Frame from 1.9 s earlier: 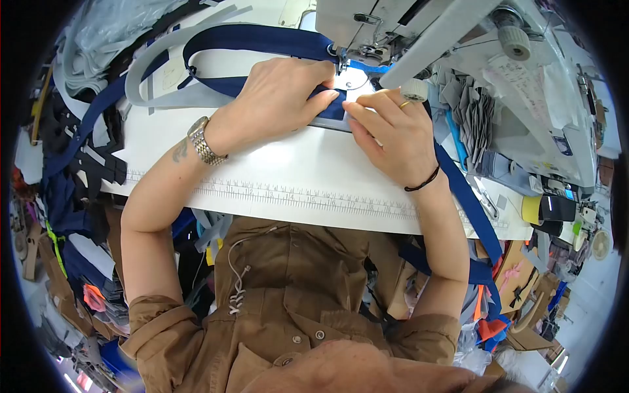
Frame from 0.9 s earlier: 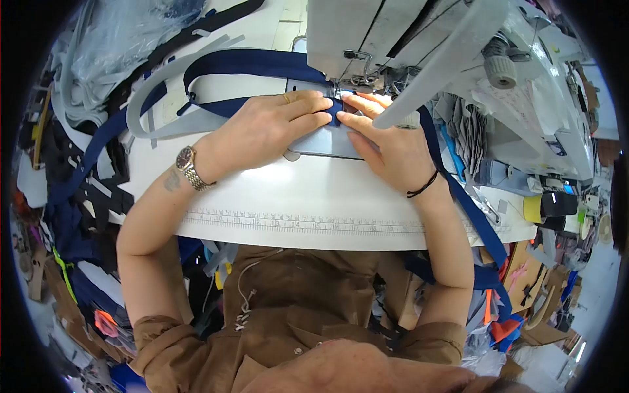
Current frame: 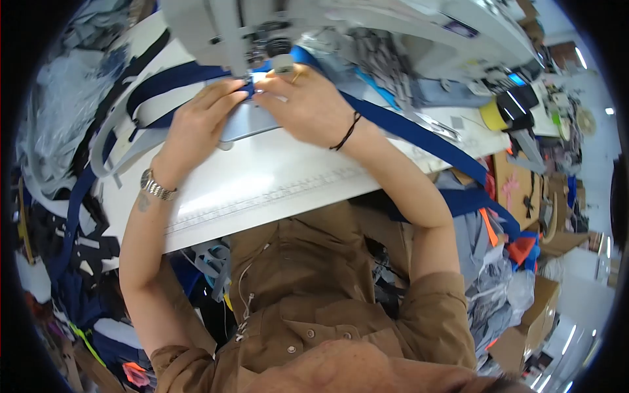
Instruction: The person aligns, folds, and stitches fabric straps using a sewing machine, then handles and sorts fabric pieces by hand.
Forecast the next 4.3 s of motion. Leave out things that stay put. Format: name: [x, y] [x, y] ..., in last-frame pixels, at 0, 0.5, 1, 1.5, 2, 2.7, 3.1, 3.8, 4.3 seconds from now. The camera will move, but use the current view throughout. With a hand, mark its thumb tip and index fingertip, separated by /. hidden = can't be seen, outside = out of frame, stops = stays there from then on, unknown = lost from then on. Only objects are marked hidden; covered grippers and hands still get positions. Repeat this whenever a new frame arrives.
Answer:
navy fabric strip: [413, 133] [419, 135] [339, 138] [309, 133] [306, 152] [280, 120] [278, 81] [306, 115] [336, 59]
left hand: [228, 107]/[241, 93] [263, 154]/[281, 142] [323, 157]/[325, 148] [273, 181]/[296, 160] [256, 217]/[279, 206] [267, 191]/[274, 172] [266, 213]/[277, 196] [232, 182]/[232, 180] [240, 114]/[241, 116]
right hand: [272, 108]/[263, 96] [449, 164]/[453, 159] [319, 192]/[321, 181] [320, 174]/[320, 160] [336, 140]/[326, 124] [306, 195]/[295, 186] [309, 179]/[303, 154] [364, 117]/[370, 100] [255, 106]/[253, 100]

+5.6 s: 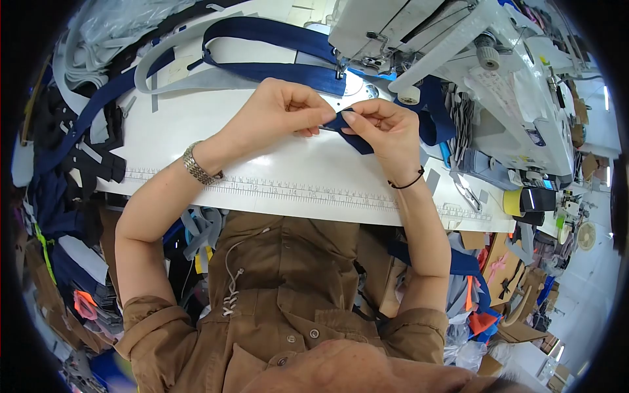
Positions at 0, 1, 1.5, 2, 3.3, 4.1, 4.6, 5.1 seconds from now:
navy zipper with gray lining strip: [218, 29] [218, 28] [217, 28] [215, 29] [218, 25] [226, 18] outside outside
navy fabric strip: [432, 113] [435, 121] [437, 107] [435, 107] [431, 123] [432, 118] [407, 94] outside
left hand: [328, 117]/[327, 118] [311, 96]/[328, 85] [307, 99]/[330, 88] [306, 99]/[329, 86] [305, 96]/[332, 83] [315, 77]/[329, 70] outside unknown
right hand: [344, 116]/[344, 110] [351, 103]/[349, 97] [348, 102]/[346, 92] [348, 100]/[346, 89] [349, 105]/[342, 90] [350, 99]/[346, 89] [349, 116]/[341, 104] [340, 112]/[332, 103]

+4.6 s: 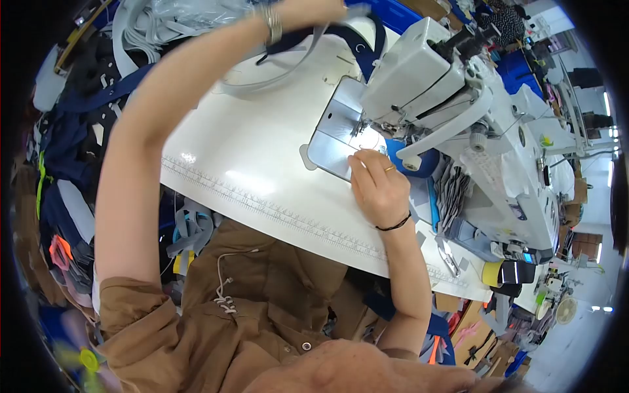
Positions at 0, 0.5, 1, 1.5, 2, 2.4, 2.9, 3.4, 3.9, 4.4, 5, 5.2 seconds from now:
navy zipper with gray lining strip: [319, 29] outside hidden hidden hidden hidden hidden hidden hidden hidden hidden hidden
navy fabric strip: [413, 160] outside hidden hidden hidden hidden hidden hidden hidden hidden hidden hidden
gray fabric strip: hidden hidden hidden hidden hidden hidden [203, 210] [205, 213] [264, 246] [255, 261] [257, 260] [256, 256]
left hand: [346, 10]/[329, 12] outside [191, 214]/[183, 214] [61, 217]/[57, 214] [90, 178]/[88, 171] [141, 230]/[136, 225] [213, 219]/[215, 207] [205, 247]/[203, 222] [242, 255]/[244, 227] [194, 249]/[196, 245] [168, 237]/[168, 237] [162, 232]/[161, 234]
right hand: [359, 168]/[355, 157] [352, 163]/[348, 154] [351, 166]/[344, 158] [351, 165]/[345, 157] [354, 165]/[346, 155] [350, 162]/[344, 154] [349, 166]/[341, 157] [221, 237]/[213, 201] [274, 258]/[271, 271] [349, 286]/[338, 285] [392, 287]/[391, 282] [389, 285]/[387, 282]

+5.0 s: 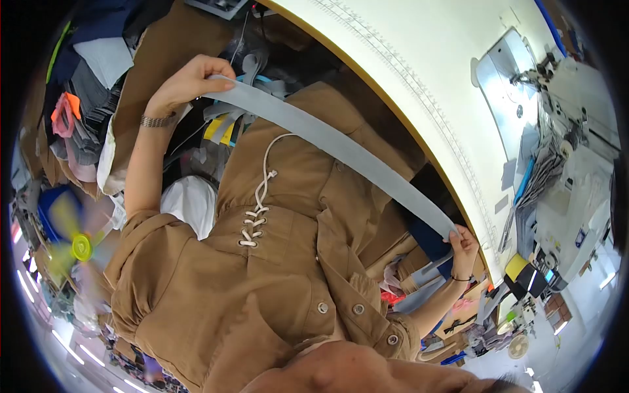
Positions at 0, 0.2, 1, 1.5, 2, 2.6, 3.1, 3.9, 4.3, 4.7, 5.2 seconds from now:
gray fabric strip: [339, 147] [339, 141] [267, 97] [322, 137] stops
gray fabric strip: hidden hidden hidden hidden [251, 92] [238, 95] [269, 121] [324, 135] [354, 170] [402, 209] [413, 67]
left hand: [232, 89]/[231, 89] [225, 81]/[221, 84] [242, 131]/[237, 131] [272, 136]/[269, 130] [255, 98]/[250, 92] [234, 96]/[237, 90] [243, 153]/[251, 150] [219, 123]/[221, 122] [260, 98]/[260, 95] [340, 151]/[365, 138] unknown
right hand: [451, 231]/[450, 226] [450, 228]/[447, 224] [311, 120]/[308, 110] [339, 130]/[338, 122] [329, 127]/[327, 119] [300, 125]/[298, 118] [294, 77]/[282, 68] [421, 158]/[421, 142] [410, 214]/[407, 218] [453, 265]/[459, 246] [518, 208]/[521, 196]

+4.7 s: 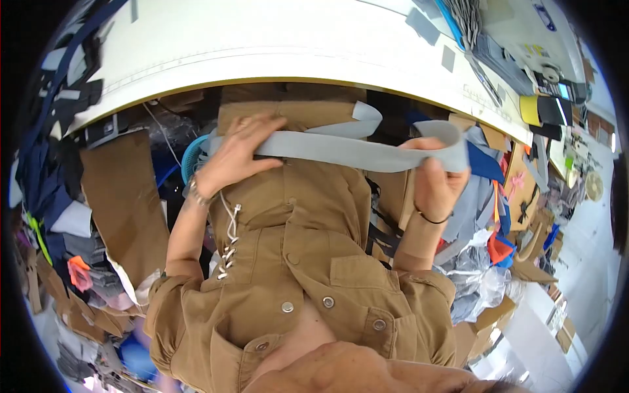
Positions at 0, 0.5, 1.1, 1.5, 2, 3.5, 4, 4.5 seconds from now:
gray fabric strip: [339, 150] [155, 82] [106, 70] [130, 54] [159, 34] [116, 36] [118, 33] [146, 12]
left hand: [263, 149]/[272, 122] [39, 207]/[29, 168] unknown
right hand: [430, 161]/[424, 137] [448, 44]/[444, 32] [345, 8]/outside [330, 40]/[320, 15] [294, 57]/[290, 14] outside outside outside

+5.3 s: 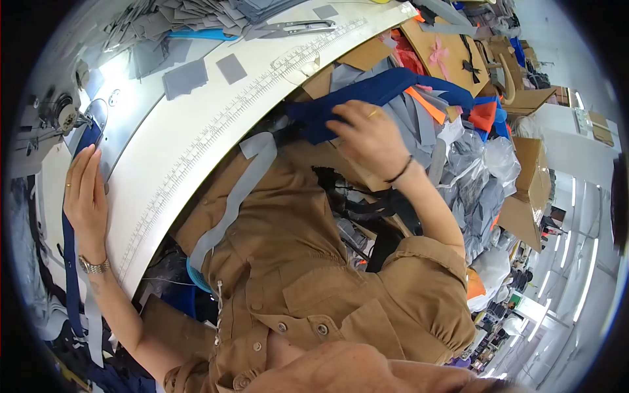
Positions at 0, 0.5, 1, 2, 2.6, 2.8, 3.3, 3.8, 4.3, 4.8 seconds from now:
gray fabric strip: [91, 309] [93, 302] [93, 305] [83, 265] stops
navy fabric strip: [329, 123] [309, 143] [331, 110] [335, 65] [281, 69] [220, 86] [161, 108] [147, 115] [149, 119] [157, 97]
left hand: [92, 167]/[94, 150] [91, 166]/[93, 152] [92, 169]/[95, 153] [131, 169]/[129, 159] [109, 173]/[107, 166] [92, 171]/[94, 158] [92, 168]/[96, 161] [101, 167]/[102, 169] [110, 170]/[106, 182] [35, 213]/[36, 213]
right hand: [345, 136]/[335, 124] [333, 143]/[325, 135] [350, 117]/[344, 112] [169, 117]/[161, 113] [120, 174]/[112, 164] [105, 151]/[103, 142] [103, 147]/[103, 141] [102, 157]/[102, 150] [110, 155]/[111, 150] [108, 134]/[98, 138]

